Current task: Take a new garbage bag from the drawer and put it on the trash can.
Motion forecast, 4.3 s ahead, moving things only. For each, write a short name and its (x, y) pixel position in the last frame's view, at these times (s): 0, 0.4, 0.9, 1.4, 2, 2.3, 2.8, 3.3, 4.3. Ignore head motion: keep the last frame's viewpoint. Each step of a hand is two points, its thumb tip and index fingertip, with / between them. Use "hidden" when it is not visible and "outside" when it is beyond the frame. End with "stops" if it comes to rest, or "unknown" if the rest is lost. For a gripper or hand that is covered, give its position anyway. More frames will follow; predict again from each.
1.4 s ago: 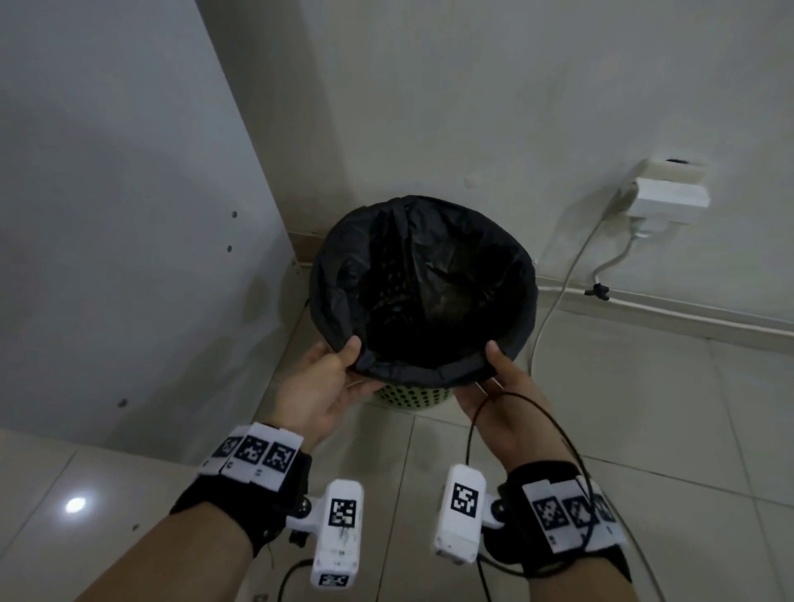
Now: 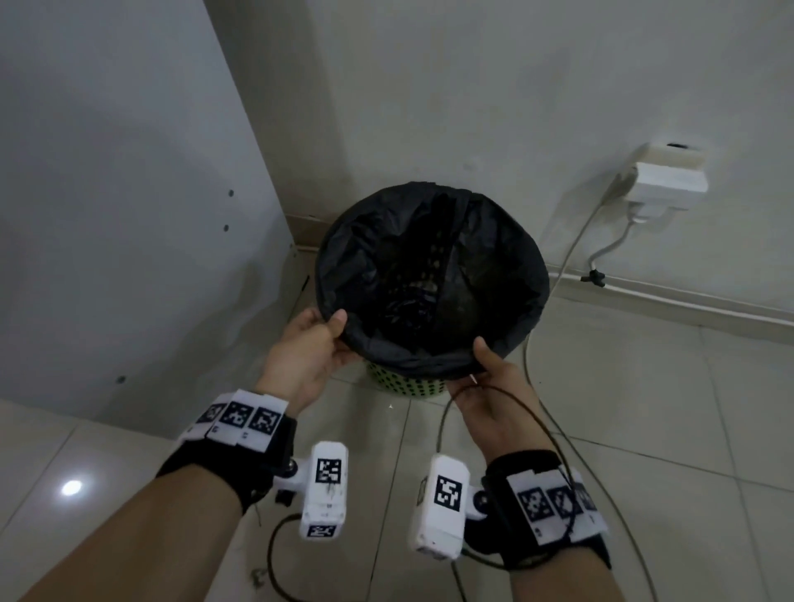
green perforated trash can lined with a black bag: (431, 284) (425, 278) (416, 278) (416, 285) (412, 284) (414, 281) (408, 278) (409, 281) (415, 276)
left hand: (342, 313)/(345, 312) (373, 339)/(374, 334) (364, 339)/(369, 328) (338, 330)/(342, 318) (356, 344)/(362, 337) (339, 328)/(349, 322) (355, 331)/(357, 319) (355, 322)/(364, 322) (360, 324)/(361, 313)
right hand: (472, 340)/(465, 334) (448, 338)/(431, 341) (446, 345)/(445, 344) (475, 338)/(462, 333) (463, 343)/(454, 336) (448, 350)/(443, 334) (460, 340)/(446, 336) (453, 346)/(449, 332) (468, 325)/(463, 334)

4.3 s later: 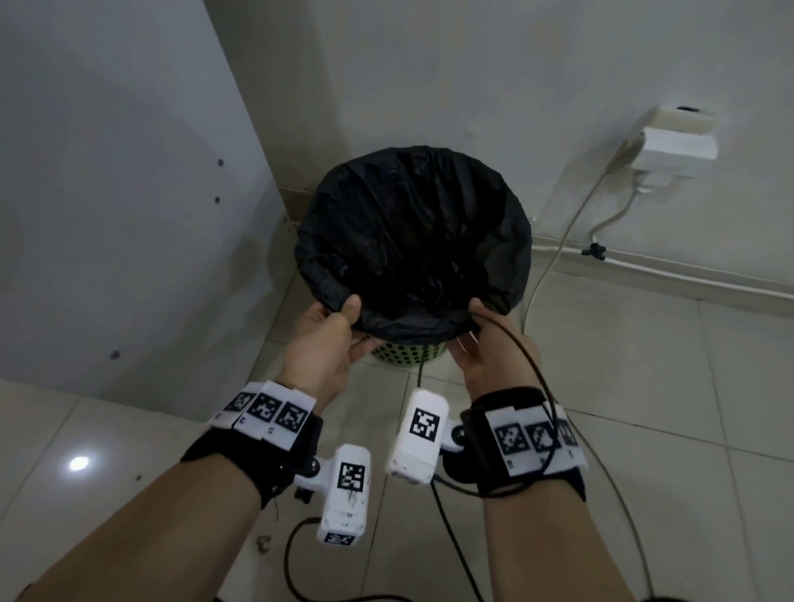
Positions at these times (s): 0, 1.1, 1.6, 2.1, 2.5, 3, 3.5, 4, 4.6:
green perforated trash can lined with a black bag: (413, 248) (426, 257) (443, 268) (497, 401) (494, 380) (501, 394) (507, 385) (397, 274) (387, 276)
left hand: (357, 298)/(359, 287) (374, 315)/(372, 300) (376, 328)/(379, 309) (367, 392)/(383, 355) (369, 382)/(384, 348) (380, 385)/(396, 351) (393, 377)/(399, 352) (317, 317)/(319, 307) (301, 320)/(319, 319)
right hand: (468, 298)/(462, 308) (501, 297)/(476, 308) (529, 316)/(543, 329) (398, 373)/(406, 354) (405, 338)/(421, 336) (442, 391)/(454, 401) (444, 387)/(447, 383) (514, 324)/(511, 350) (467, 325)/(457, 332)

